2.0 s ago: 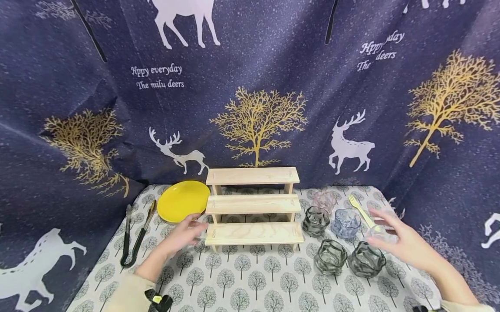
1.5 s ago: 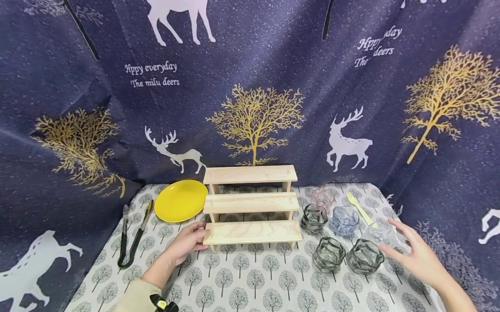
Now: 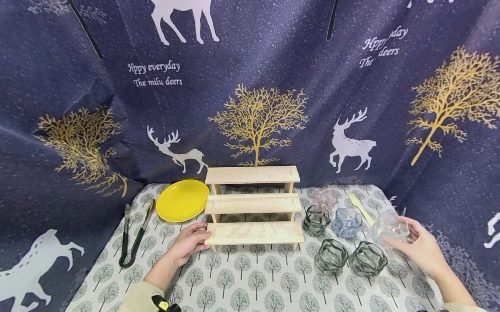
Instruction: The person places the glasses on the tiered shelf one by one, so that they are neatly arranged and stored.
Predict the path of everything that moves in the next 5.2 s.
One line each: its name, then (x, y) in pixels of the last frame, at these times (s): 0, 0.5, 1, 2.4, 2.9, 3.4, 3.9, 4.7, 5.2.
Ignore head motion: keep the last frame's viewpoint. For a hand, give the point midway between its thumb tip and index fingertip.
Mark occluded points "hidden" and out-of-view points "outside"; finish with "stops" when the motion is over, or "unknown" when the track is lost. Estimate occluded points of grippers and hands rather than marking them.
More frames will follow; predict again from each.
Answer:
clear glass: (388, 228) (380, 204) (342, 179) (239, 165) (233, 165) stops
right hand: (392, 229) (384, 202) (346, 175) (240, 160) (234, 159) (251, 154) (305, 163) (364, 236) (365, 255)

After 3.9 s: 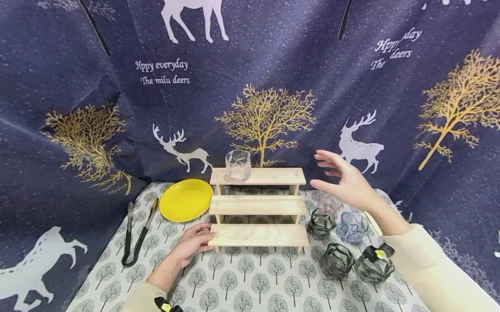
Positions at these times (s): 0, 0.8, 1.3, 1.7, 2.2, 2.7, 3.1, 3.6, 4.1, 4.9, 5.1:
dark gray glass: (373, 267) (373, 267) (374, 264) (374, 264) (374, 264) (377, 259) (377, 253) (378, 247) (367, 222) (318, 184) (310, 178)
right hand: (313, 166) (371, 241) (371, 260) (375, 264) (374, 263) (379, 258) (381, 252) (384, 245) (372, 220) (321, 179) (312, 173)

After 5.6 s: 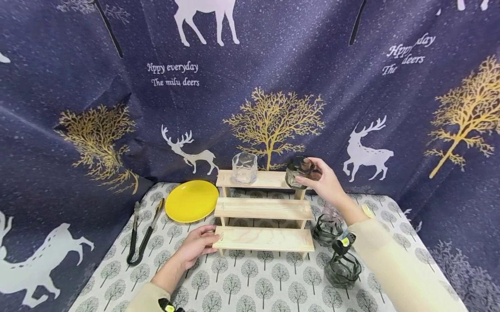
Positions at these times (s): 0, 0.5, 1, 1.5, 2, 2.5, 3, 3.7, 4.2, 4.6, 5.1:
blue glass: (359, 235) (359, 235) (359, 235) (359, 235) (359, 235) (360, 234) (360, 234) (366, 232) (369, 226) (359, 216) (333, 207)
right hand: (300, 168) (294, 165) (315, 168) (345, 191) (359, 218) (362, 229) (360, 232) (365, 231) (369, 224) (360, 212) (332, 205)

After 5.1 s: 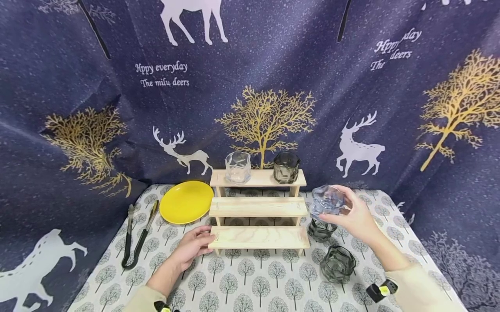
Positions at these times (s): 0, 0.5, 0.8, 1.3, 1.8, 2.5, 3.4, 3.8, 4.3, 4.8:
blue glass: (326, 203) (296, 201) (274, 199) (247, 201) (239, 200) stops
right hand: (326, 201) (294, 199) (272, 197) (245, 200) (236, 198) (235, 197) (285, 205) (319, 229) (335, 259) (335, 263)

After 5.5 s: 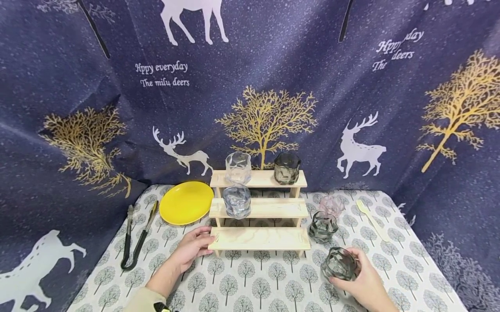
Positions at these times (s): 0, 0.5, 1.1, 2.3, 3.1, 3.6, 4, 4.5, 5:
dark gray glass: (339, 265) (341, 255) (334, 229) (289, 202) stops
right hand: (337, 266) (340, 253) (335, 228) (290, 199) (288, 198) (303, 195) (317, 201) (325, 213) (326, 216)

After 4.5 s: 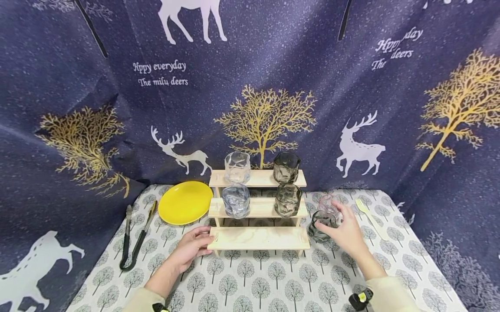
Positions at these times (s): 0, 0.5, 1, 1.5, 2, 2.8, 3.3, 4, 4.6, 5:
dark gray glass: (322, 226) (322, 226) (323, 224) (323, 224) (323, 225) (327, 223) (312, 229) (274, 237) (243, 234) (237, 233)
right hand: (324, 212) (326, 216) (322, 220) (324, 222) (323, 223) (325, 221) (309, 228) (270, 238) (240, 237) (234, 236)

